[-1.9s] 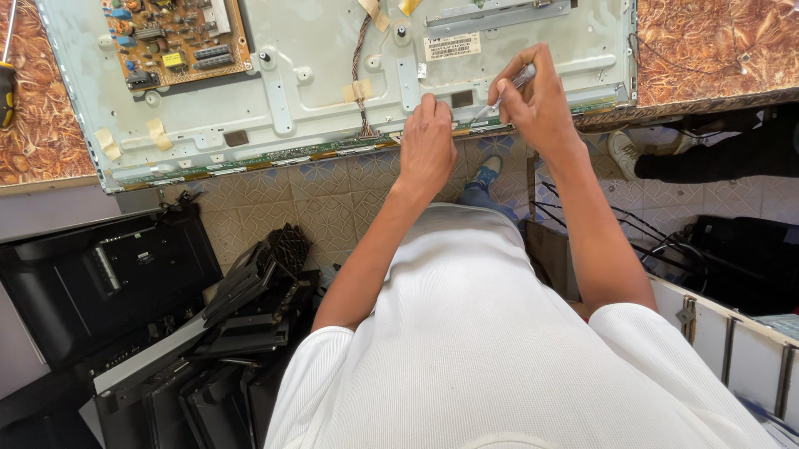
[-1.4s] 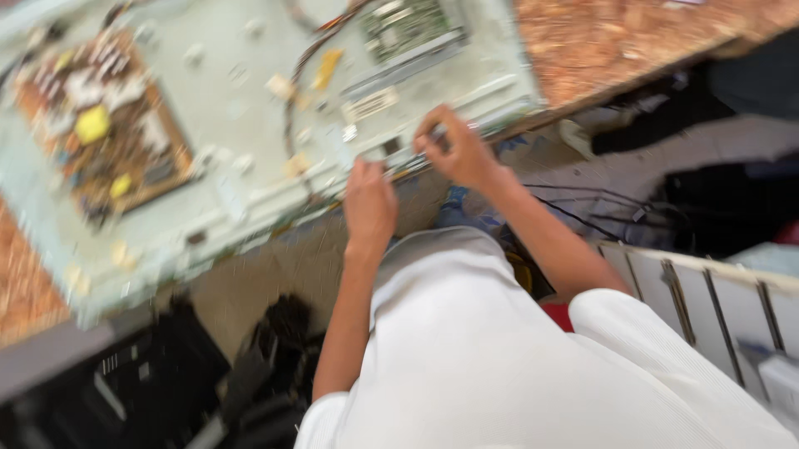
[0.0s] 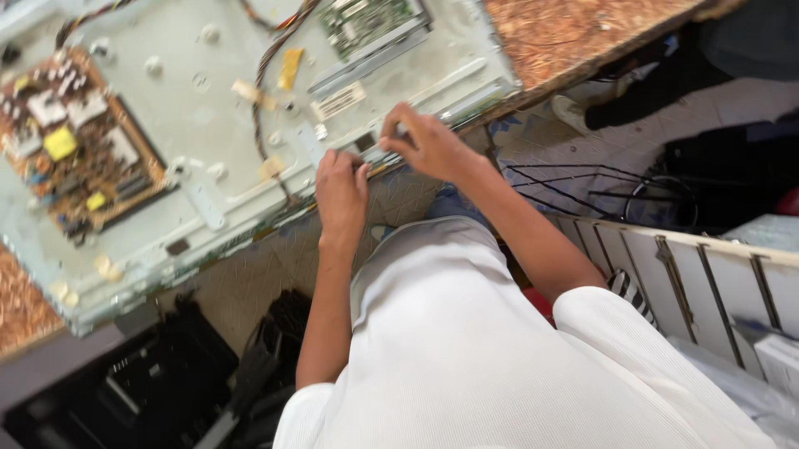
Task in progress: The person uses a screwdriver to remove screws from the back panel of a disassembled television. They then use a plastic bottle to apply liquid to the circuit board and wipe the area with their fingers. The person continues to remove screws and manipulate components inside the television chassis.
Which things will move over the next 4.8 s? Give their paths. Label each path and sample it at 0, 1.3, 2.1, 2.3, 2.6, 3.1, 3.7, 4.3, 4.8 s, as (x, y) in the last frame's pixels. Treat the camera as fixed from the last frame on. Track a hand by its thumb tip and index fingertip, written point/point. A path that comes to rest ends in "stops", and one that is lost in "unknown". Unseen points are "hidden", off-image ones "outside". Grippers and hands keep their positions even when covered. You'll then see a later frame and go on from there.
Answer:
clear-handled screwdriver: (390, 138) (407, 109) (405, 117) (404, 119) (405, 122) (406, 126) (410, 128) (438, 76) (392, 65)
left hand: (368, 168)/(360, 169) (354, 172)/(358, 169) stops
right hand: (380, 147)/(386, 134) (387, 96)/(403, 92) (387, 124)/(397, 113) (384, 130)/(392, 120) (385, 135)/(392, 126) (384, 140)/(390, 137) (386, 145)/(393, 142) (426, 70)/(442, 65) (478, 58)/(483, 45)

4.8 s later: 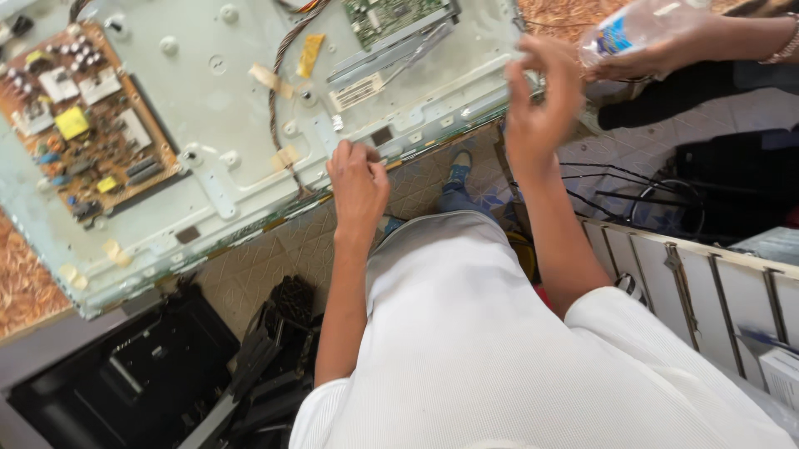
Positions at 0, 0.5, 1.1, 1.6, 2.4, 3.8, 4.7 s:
clear plastic bottle with white cap: (643, 30) (641, 13) (459, 126) (462, 131) (457, 120) (428, 123) (434, 123)
left hand: (369, 165)/(377, 164) (369, 164)/(383, 162) (363, 161)/(379, 162) (362, 162)/(378, 163) (366, 172)/(374, 164) (354, 170)/(368, 168) (355, 165)/(371, 165)
right hand: (513, 58)/(519, 45) (615, 1)/outside (465, 159)/(441, 100) (468, 161)/(440, 109) (465, 158)/(443, 99) (451, 153)/(427, 104) (456, 152)/(435, 106)

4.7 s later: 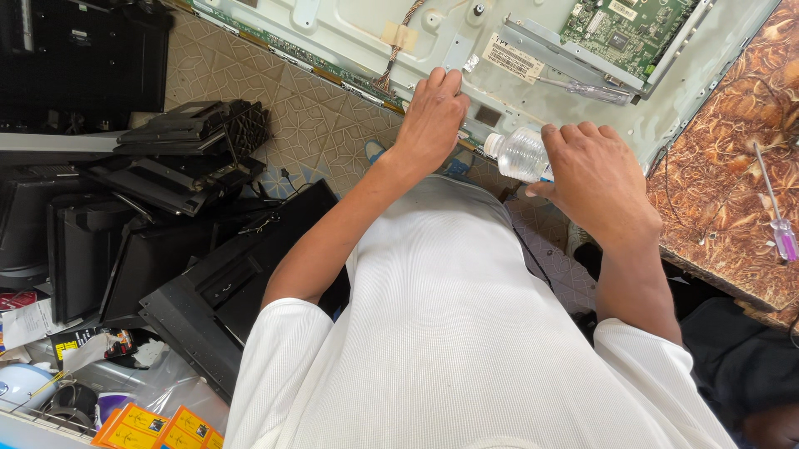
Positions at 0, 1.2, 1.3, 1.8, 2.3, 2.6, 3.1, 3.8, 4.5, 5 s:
clear-handled screwdriver: (582, 89) (582, 89) (582, 89) (582, 89) (559, 132) (513, 156) (505, 159) (505, 146) (492, 129) (474, 141)
clear plastic bottle with white cap: (542, 158) (526, 48) stops
left hand: (443, 109)/(453, 124) (433, 143)/(457, 124) (421, 142)/(450, 118) (426, 132)/(445, 115) (428, 134)/(446, 118) (433, 133)/(451, 117) (436, 132)/(455, 115) (444, 140)/(476, 126) (426, 124)/(452, 115) (422, 121)/(449, 113)
right hand: (525, 193)/(554, 145) (495, 78)/(580, 27) (497, 79)/(583, 31) (585, 99)/(590, 77) (553, 132)/(555, 124) (511, 163)/(519, 159) (505, 169)/(508, 162) (511, 156)/(513, 150) (498, 136)/(502, 131) (478, 147)/(484, 145)

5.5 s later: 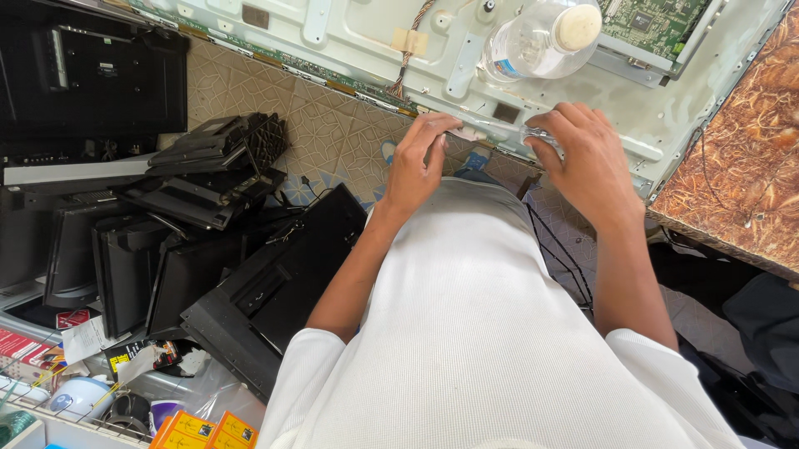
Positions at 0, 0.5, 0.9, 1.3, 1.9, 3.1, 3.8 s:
clear-handled screwdriver: (519, 128) (494, 136) (479, 140) (476, 143) (505, 140) (497, 146) (506, 141)
left hand: (439, 134)/(463, 124) (408, 121)/(432, 105) (411, 119)/(436, 104) (410, 115)/(435, 102) (404, 114)/(393, 97) (374, 80)/(395, 97) (400, 115)/(394, 100)
right hand: (529, 140)/(531, 127) (492, 139)/(492, 128) (483, 145)/(481, 136) (479, 150)/(479, 144) (506, 144)/(502, 131) (499, 152)/(495, 143) (503, 144)/(498, 133)

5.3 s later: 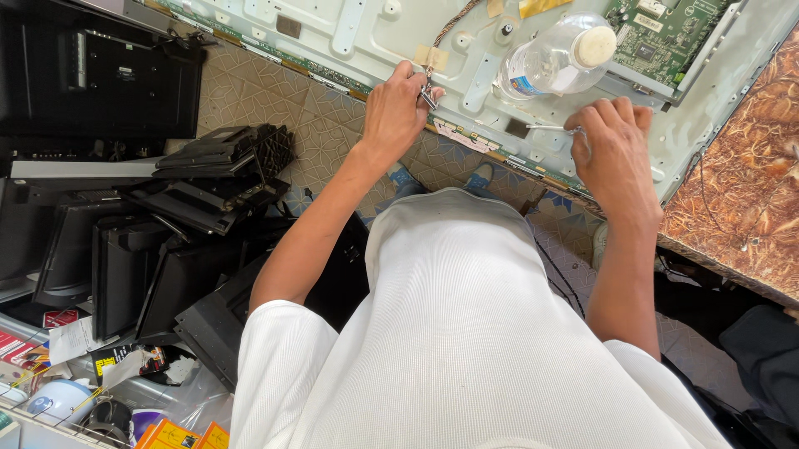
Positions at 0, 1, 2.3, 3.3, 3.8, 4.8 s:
clear plastic bottle with white cap: (557, 60) (530, 119) (540, 129) (533, 128) stops
right hand: (584, 138)/(570, 128) (537, 151)/(536, 88) (548, 162)/(550, 98) (534, 163)/(549, 106) (536, 162)/(551, 110) (535, 162)/(540, 92)

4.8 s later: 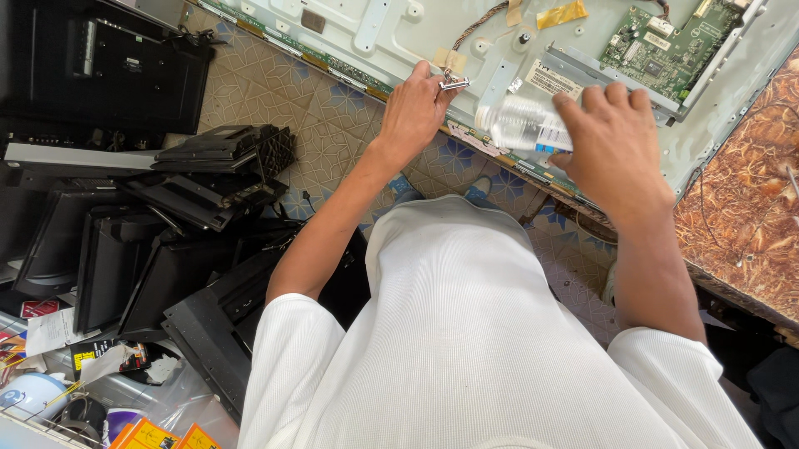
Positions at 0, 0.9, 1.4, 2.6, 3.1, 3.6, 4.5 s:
clear-handled screwdriver: hidden (562, 133) (573, 140) (489, 126) stops
clear plastic bottle with white cap: (549, 128) (574, 69) stops
left hand: (463, 86)/(440, 99) (462, 82)/(440, 98) (463, 84)/(440, 98) (464, 83)/(443, 97) (462, 85)/(446, 92) (467, 93)/(437, 106) (470, 116)/(438, 107)
right hand: (549, 165)/(557, 98) (552, 110)/(636, 56) (566, 149)/(571, 138) (483, 129)/(513, 133) (486, 135)/(512, 138) (496, 121)/(520, 140) (490, 130)/(517, 131)

